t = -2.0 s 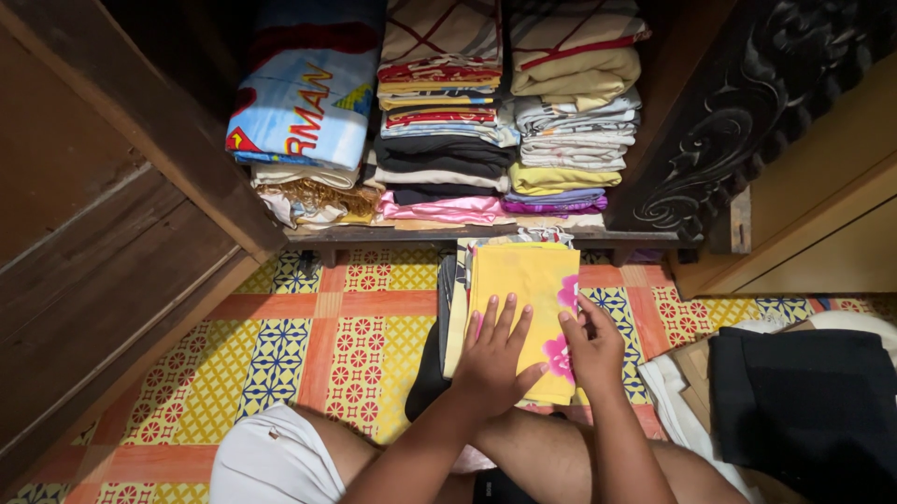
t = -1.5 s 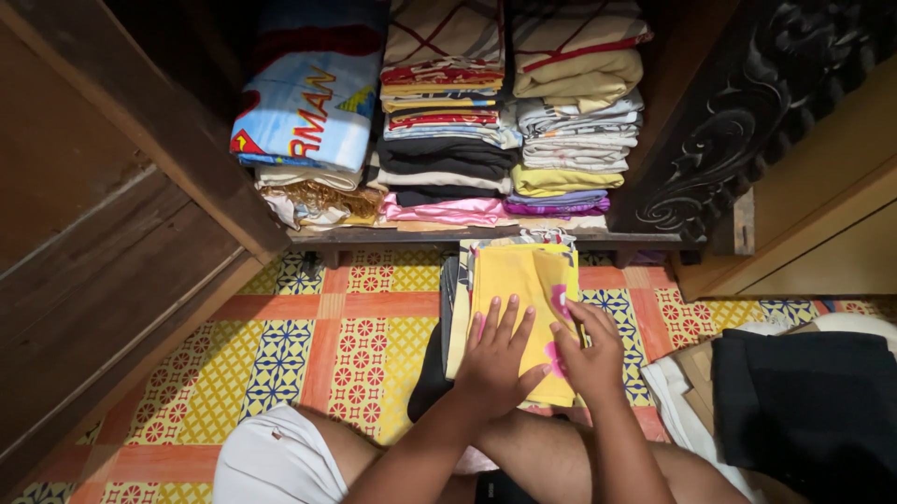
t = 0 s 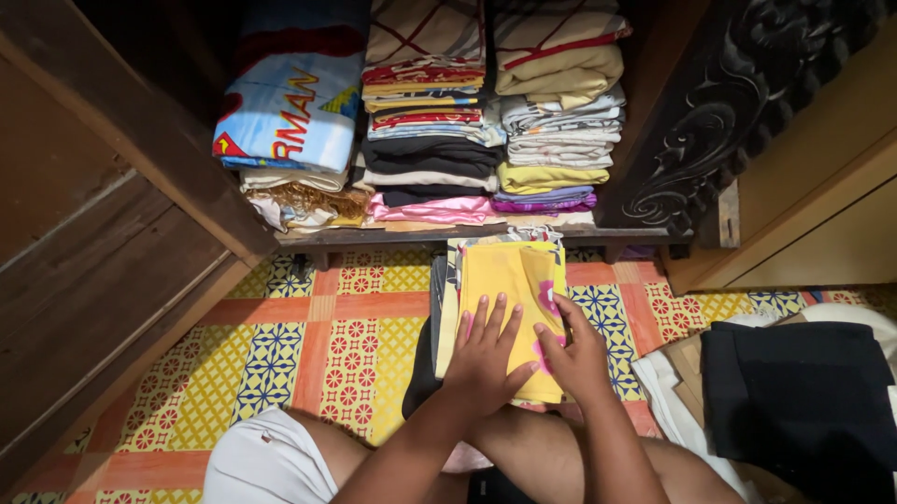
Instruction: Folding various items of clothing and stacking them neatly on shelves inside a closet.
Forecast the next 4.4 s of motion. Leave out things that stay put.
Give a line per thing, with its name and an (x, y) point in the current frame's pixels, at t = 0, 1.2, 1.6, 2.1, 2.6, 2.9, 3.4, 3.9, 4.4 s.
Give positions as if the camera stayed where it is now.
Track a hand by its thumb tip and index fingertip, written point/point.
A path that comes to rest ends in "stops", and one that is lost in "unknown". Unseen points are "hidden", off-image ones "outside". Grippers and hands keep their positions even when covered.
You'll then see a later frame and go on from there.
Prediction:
folded yellow cloth with pink flowers: (510, 322) (509, 321) (511, 322) (510, 322) (525, 335) (519, 373) (570, 287) (555, 316) (548, 288)
left hand: (537, 363)/(521, 307) (537, 364)/(521, 308) (537, 364)/(520, 308) (536, 366)/(520, 309) (540, 326)/(526, 257) (548, 343)/(552, 293) (475, 258)/(476, 247) (514, 340)/(515, 319) (494, 329)/(492, 300)
right hand: (541, 327)/(551, 296) (542, 328)/(555, 293) (542, 328)/(555, 292) (547, 322)/(554, 298) (558, 334)/(560, 310) (550, 360)/(541, 344) (697, 325)/(642, 284) (573, 336)/(576, 304) (589, 325)/(592, 288)

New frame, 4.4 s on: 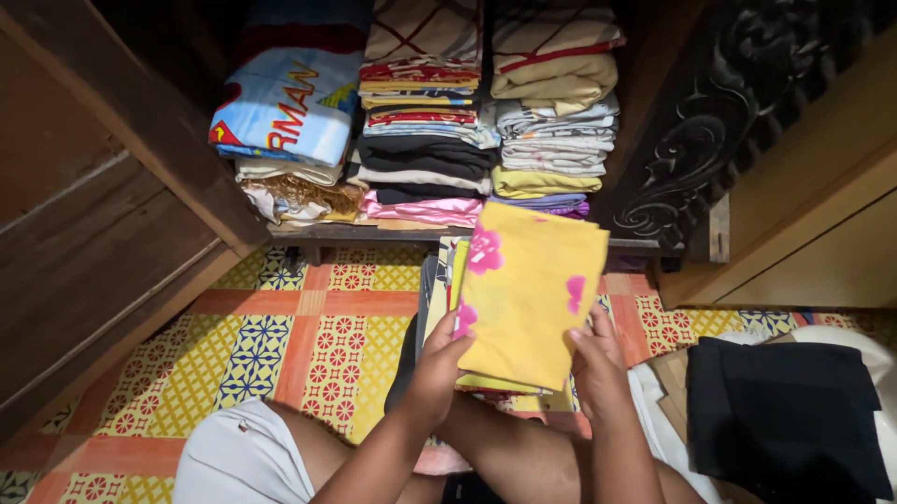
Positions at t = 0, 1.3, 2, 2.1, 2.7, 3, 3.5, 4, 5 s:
folded yellow cloth with pink flowers: (530, 294) (478, 348) (429, 393) (417, 394) (336, 411) (331, 411) (331, 418) (334, 425) (480, 308)
left hand: (474, 332)/(475, 303) (442, 373)/(454, 348) (367, 436)/(401, 371) (354, 442)/(391, 372) (265, 481)/(322, 405) (264, 481)/(317, 414) (263, 491)/(315, 420) (271, 496)/(319, 424) (450, 341)/(448, 321)
right hand: (568, 333)/(575, 297) (519, 392)/(530, 355) (484, 447)/(492, 383) (471, 450)/(479, 384) (389, 468)/(388, 403) (380, 470)/(378, 406) (374, 489)/(373, 422) (370, 503)/(364, 436) (531, 335)/(538, 315)

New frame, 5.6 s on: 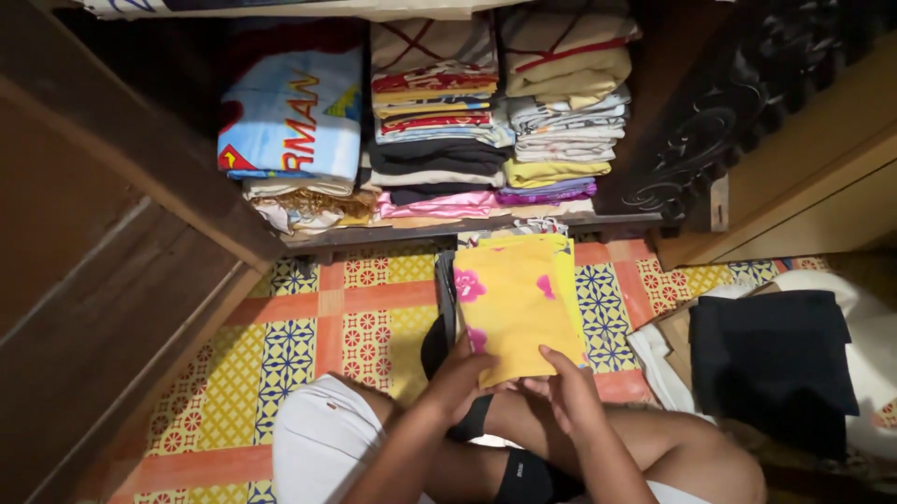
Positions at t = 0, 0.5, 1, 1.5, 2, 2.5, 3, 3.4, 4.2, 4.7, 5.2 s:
folded yellow cloth with pink flowers: (514, 311) (526, 282) (556, 178) (572, 81) (586, 40) (569, 54) (569, 44) (568, 34) (567, 25) stops
left hand: (497, 357)/(492, 327) (501, 331)/(504, 288) (552, 223)/(536, 180) (524, 88)/(503, 56) (541, 57)/(539, 56) (538, 48)/(535, 62) (538, 49)/(528, 56) (541, 89)/(533, 90) (523, 353)/(513, 306) (516, 353)/(508, 308) (512, 364)/(503, 311)
right hand: (540, 348)/(533, 353) (553, 334)/(567, 300) (580, 238)/(602, 208) (609, 108)/(630, 80) (618, 22)/(636, 2) (608, 12)/(612, 2) (615, 51)/(616, 19) (590, 74)/(626, 30) (534, 323)/(551, 284) (521, 330)/(541, 291) (519, 332)/(540, 294)

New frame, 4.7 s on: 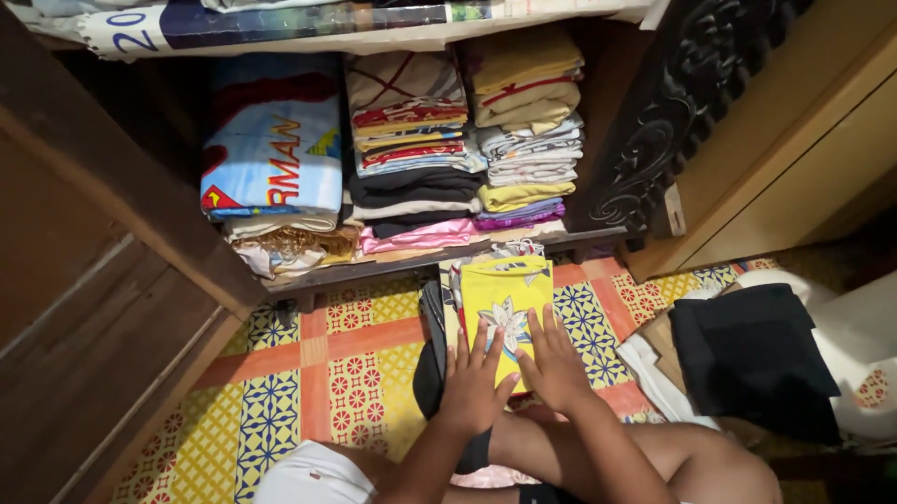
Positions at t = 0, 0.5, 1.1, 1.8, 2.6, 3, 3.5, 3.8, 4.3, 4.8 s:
folded yellow cloth with white and blue flower: (507, 322) (507, 322) (510, 325) (515, 324) (512, 323) (512, 323) (513, 323) (512, 324) (512, 326) (496, 338)
left hand: (515, 374)/(501, 330) (512, 387)/(497, 334) (477, 364)/(468, 329) (467, 368)/(471, 349) (481, 373)/(486, 348) (480, 373)/(483, 349) (481, 372)/(483, 348) (482, 371)/(482, 347) (481, 371)/(480, 348) (475, 362)/(482, 340)
right hand: (517, 351)/(530, 311) (515, 353)/(529, 314) (500, 403)/(509, 340) (484, 401)/(501, 336) (501, 390)/(499, 340) (513, 386)/(501, 341) (514, 386)/(500, 343) (514, 385)/(498, 342) (501, 392)/(485, 351) (485, 406)/(477, 368)

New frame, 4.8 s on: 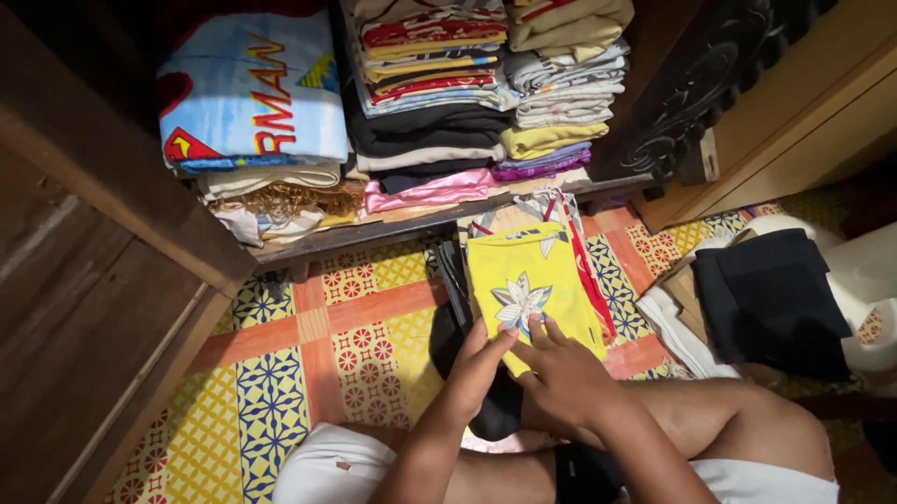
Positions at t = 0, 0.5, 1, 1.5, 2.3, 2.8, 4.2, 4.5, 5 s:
left hand: (515, 328)/(517, 303) (513, 333)/(510, 302) (512, 332)/(510, 304) (503, 331)/(510, 304) (514, 342)/(503, 300) (500, 337)/(496, 291) (498, 289)/(498, 278) stops
right hand: (521, 374)/(507, 333) (540, 348)/(530, 306) (565, 318)/(581, 283) (567, 312)/(574, 301) (568, 321)/(564, 291) (584, 309)/(586, 269) (541, 276)/(538, 283) stops

